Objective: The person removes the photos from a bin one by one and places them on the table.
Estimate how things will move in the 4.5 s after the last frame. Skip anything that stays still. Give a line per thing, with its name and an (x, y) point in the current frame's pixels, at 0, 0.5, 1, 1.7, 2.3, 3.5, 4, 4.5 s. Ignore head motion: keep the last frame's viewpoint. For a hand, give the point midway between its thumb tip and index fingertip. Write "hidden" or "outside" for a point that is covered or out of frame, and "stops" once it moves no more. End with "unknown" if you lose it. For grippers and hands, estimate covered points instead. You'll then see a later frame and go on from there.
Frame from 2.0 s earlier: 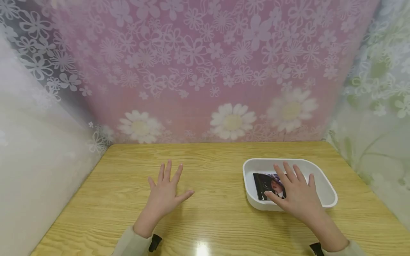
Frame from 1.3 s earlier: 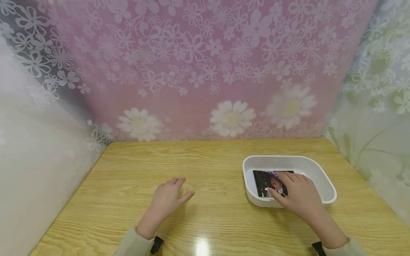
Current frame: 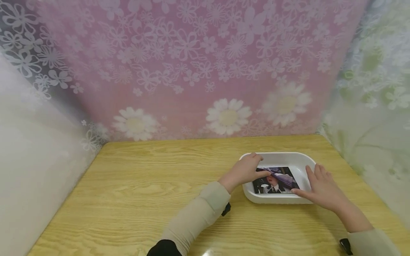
photo of woman in purple hat: (275, 181) (276, 179) (276, 180) (275, 178) (275, 167) (219, 163) (215, 169) (215, 172)
left hand: (271, 166) (273, 181) (268, 182) (270, 175) (267, 155) (212, 163) (207, 174) (207, 176)

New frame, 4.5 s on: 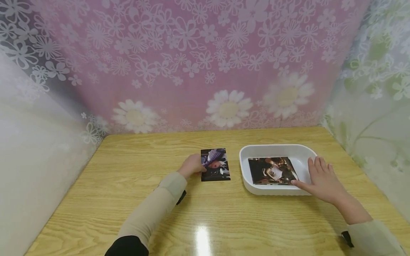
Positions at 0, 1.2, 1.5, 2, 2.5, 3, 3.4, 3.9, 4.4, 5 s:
photo of dancing couple: (273, 171) (273, 171) (275, 170) (275, 171) (274, 172) (273, 172) (274, 170) (278, 154) (257, 133) (203, 143)
left hand: (208, 169) (272, 170) (270, 173) (270, 177) (269, 175) (267, 171) (271, 163) (267, 148) (244, 139) (196, 153)

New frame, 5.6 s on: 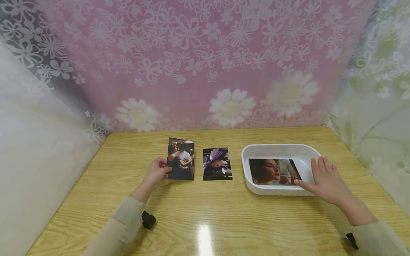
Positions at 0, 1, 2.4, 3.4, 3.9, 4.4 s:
left hand: (175, 165) (177, 174) (251, 155) (272, 174) stops

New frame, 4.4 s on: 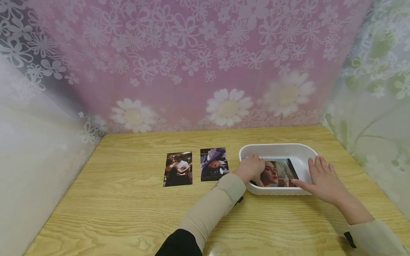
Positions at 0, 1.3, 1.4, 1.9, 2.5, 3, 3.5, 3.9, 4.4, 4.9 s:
photo of woman's face in close-up: (274, 173) (275, 169) (276, 165) (272, 146) (220, 143) (162, 149) (141, 165) (142, 168) stops
left hand: (267, 176) (272, 157) (271, 154) (257, 140) (210, 144) (155, 154) (135, 169) (138, 175) (141, 175) (191, 161)

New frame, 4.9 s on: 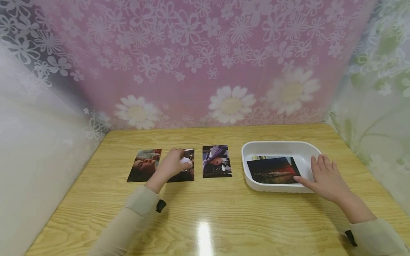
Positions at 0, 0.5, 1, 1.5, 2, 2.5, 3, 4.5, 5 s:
dark photo of ship at sunset: (274, 170) (274, 170) (274, 170) (276, 170) (276, 170) (275, 170) (275, 170) (230, 167) (219, 197)
left hand: (194, 158) (251, 157) (279, 164) (275, 170) (271, 171) (269, 171) (269, 171) (220, 177) (209, 208)

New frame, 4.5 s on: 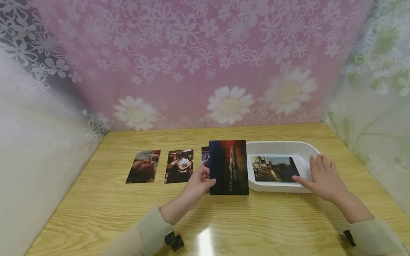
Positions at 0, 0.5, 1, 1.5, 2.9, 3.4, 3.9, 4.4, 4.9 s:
dark photo of ship at sunset: (229, 167) (217, 198) (218, 205) (218, 205) (224, 214) stops
left hand: (219, 177) (208, 209) (207, 215) (209, 213) (279, 163) (277, 168) (274, 170) (272, 174) (275, 167)

